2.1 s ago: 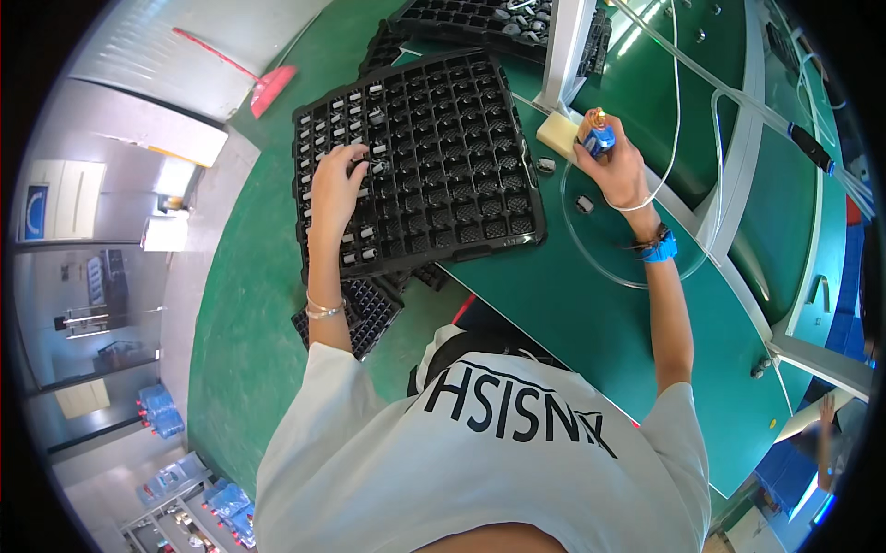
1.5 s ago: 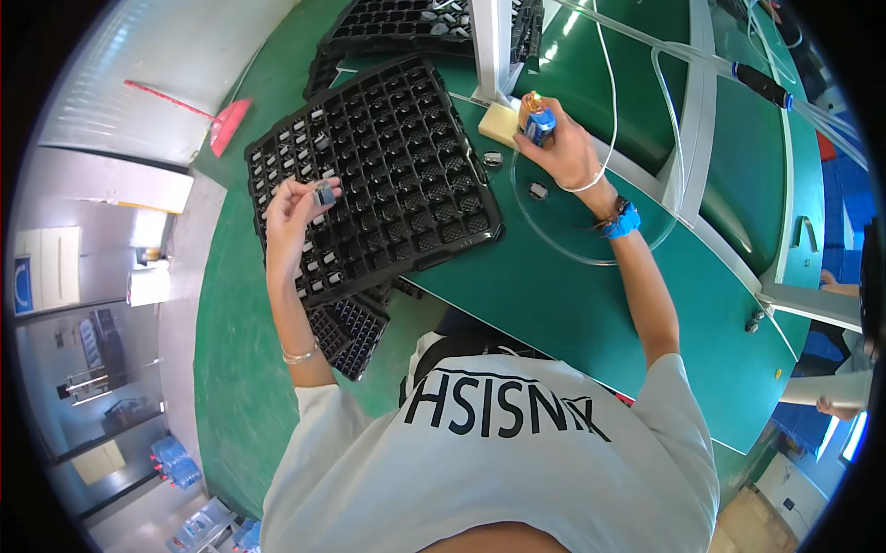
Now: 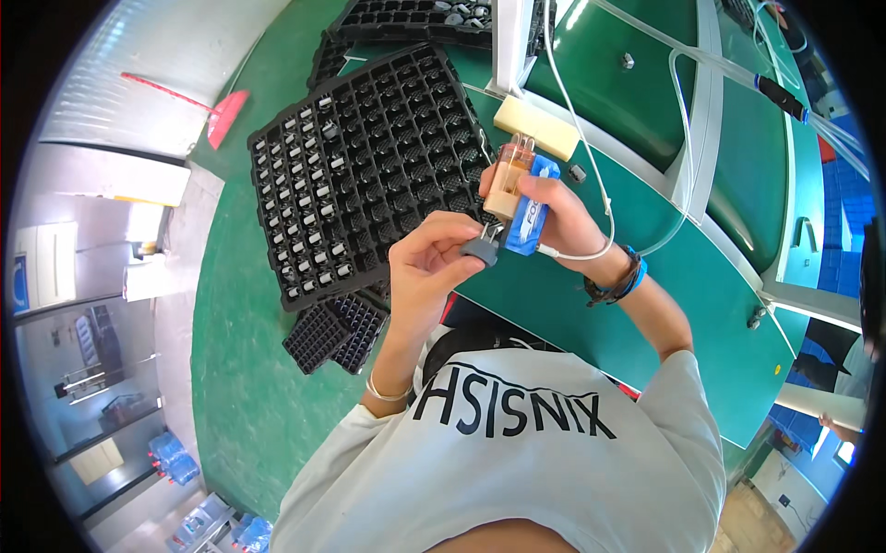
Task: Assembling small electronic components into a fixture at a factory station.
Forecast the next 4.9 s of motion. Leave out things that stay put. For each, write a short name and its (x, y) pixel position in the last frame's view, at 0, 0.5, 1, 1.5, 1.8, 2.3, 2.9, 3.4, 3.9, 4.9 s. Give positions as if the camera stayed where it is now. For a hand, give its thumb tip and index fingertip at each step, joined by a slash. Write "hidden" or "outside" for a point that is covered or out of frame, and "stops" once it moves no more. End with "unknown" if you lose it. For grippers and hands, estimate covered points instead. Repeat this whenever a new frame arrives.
blue and tan handheld fixture: (521, 198) (525, 212) (523, 214) (556, 111) (557, 113) (553, 112) (552, 112) (592, 83) (637, 58) (543, 205)
small grey plug component: (480, 250) (495, 263) (503, 263) hidden hidden hidden hidden hidden hidden (638, 50)
small grey plug component: hidden hidden hidden hidden hidden hidden (328, 161) (374, 212) (439, 234) (510, 244)
left hand: (481, 268)/(473, 232) (497, 271)/(485, 247) (509, 263)/(486, 227) (349, 206)/(345, 200) (313, 190)/(312, 184) (320, 157)/(317, 140) (328, 157)/(322, 157) (361, 222)/(368, 196) (432, 244)/(438, 209) (506, 254)/(490, 217)
right hand: (521, 174)/(489, 167) (516, 202)/(487, 201) (519, 203)/(486, 193) (542, 119)/(553, 95) (541, 121)/(553, 98) (538, 122)/(550, 102) (535, 126)/(550, 93) (573, 83)/(584, 68) (624, 55)/(640, 44) (552, 176)/(512, 176)

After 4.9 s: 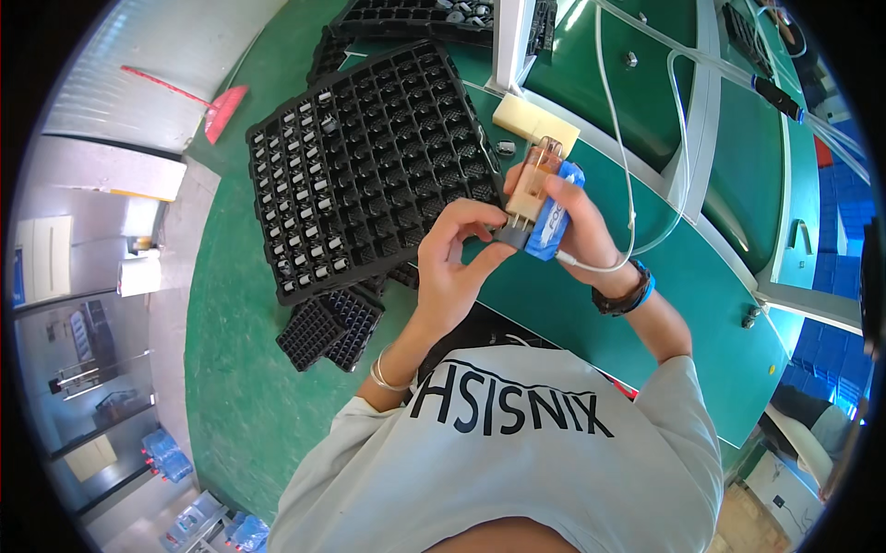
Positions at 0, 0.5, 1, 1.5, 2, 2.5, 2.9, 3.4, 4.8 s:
blue and tan handheld fixture: (544, 200) (565, 116) (562, 115) (560, 114) (563, 114) (565, 114) (629, 138) (621, 164) (566, 165)
small grey plug component: hidden hidden hidden hidden hidden hidden (326, 121) (398, 142) (527, 183)
left hand: (507, 248)/(492, 211) (331, 132)/(327, 118) (339, 118)/(336, 112) (331, 117)/(328, 108) (329, 120)/(327, 113) (323, 119)/(319, 116) (323, 113)/(317, 113) (377, 135)/(401, 121) (520, 251)/(493, 192)
right hand: (554, 171)/(514, 171) (549, 121)/(559, 93) (539, 124)/(553, 95) (540, 123)/(549, 100) (543, 121)/(554, 98) (545, 118)/(552, 98) (603, 141)/(604, 128) (601, 169)/(607, 149) (566, 145)/(545, 135)

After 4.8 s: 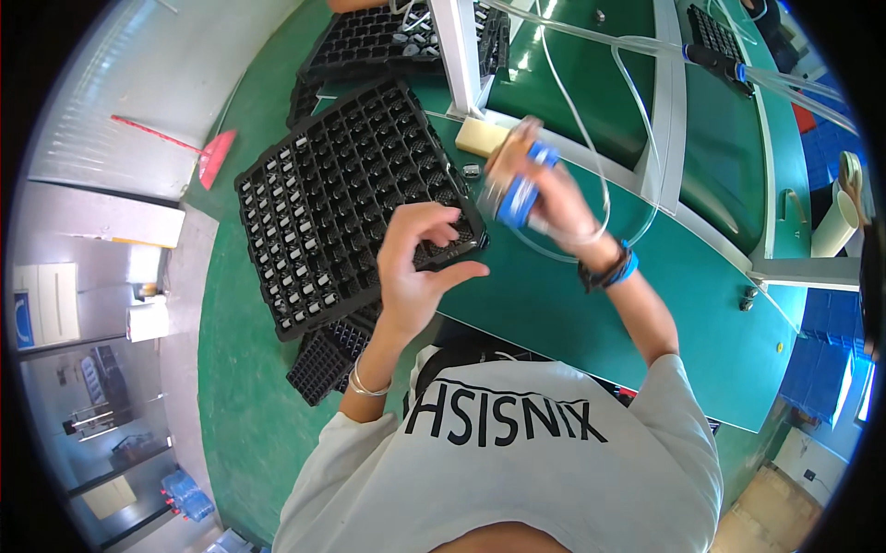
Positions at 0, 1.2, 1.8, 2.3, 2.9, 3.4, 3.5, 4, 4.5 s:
blue and tan handheld fixture: (518, 180) (511, 133) (514, 133) (510, 136) stops
left hand: (485, 270)/(449, 217) (390, 232)/(383, 219) (367, 222)/(330, 187) unknown
right hand: (520, 160)/(501, 152) (500, 146)/(508, 121) (503, 144)/(512, 113) (510, 148)/(513, 107) (541, 152)/(536, 117) (598, 189)/(594, 165) (603, 200)/(593, 167) (485, 536)/outside (508, 136)/(531, 108)

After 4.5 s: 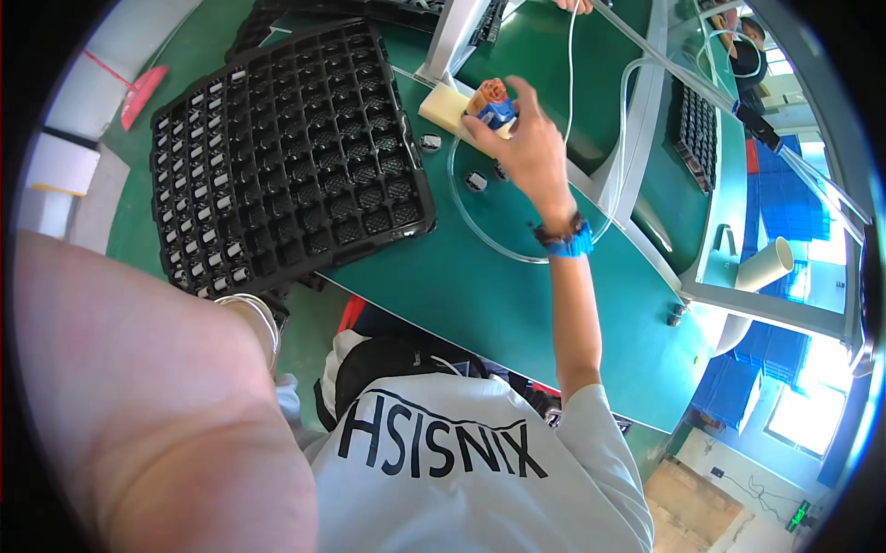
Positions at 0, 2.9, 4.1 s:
black tray full of plugs: (694, 134) (694, 134) (691, 185)
right hand: (485, 113)/(516, 91) (460, 118)/(499, 97) (688, 233)/(674, 232)

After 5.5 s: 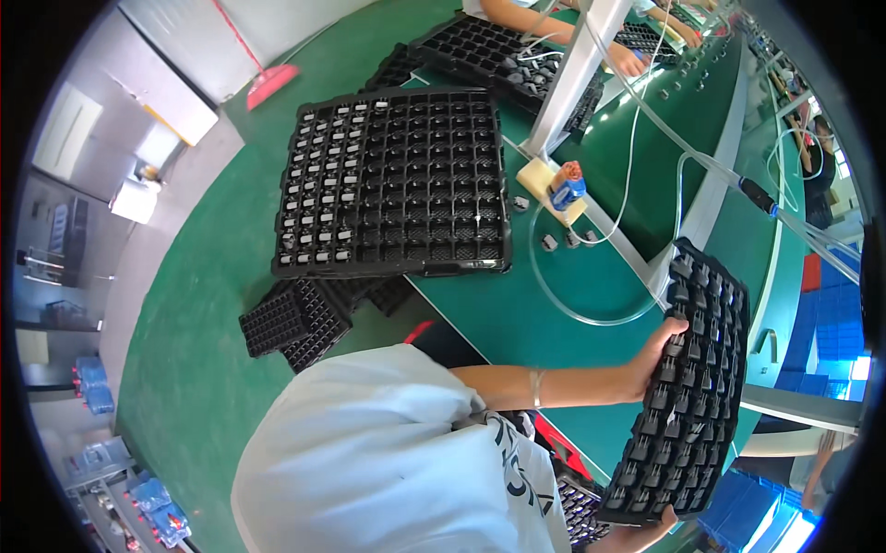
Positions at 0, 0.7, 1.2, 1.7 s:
black tray full of plugs: (685, 387) (436, 185) (441, 175) (439, 184)
left hand: (687, 321)/(714, 335) (383, 117)/(413, 125) (379, 107)/(386, 112) (380, 98)/(378, 95)
right hand: (670, 507)/(683, 483) (472, 290)/(490, 272) (444, 268)/(446, 285) (485, 317)/(490, 351)

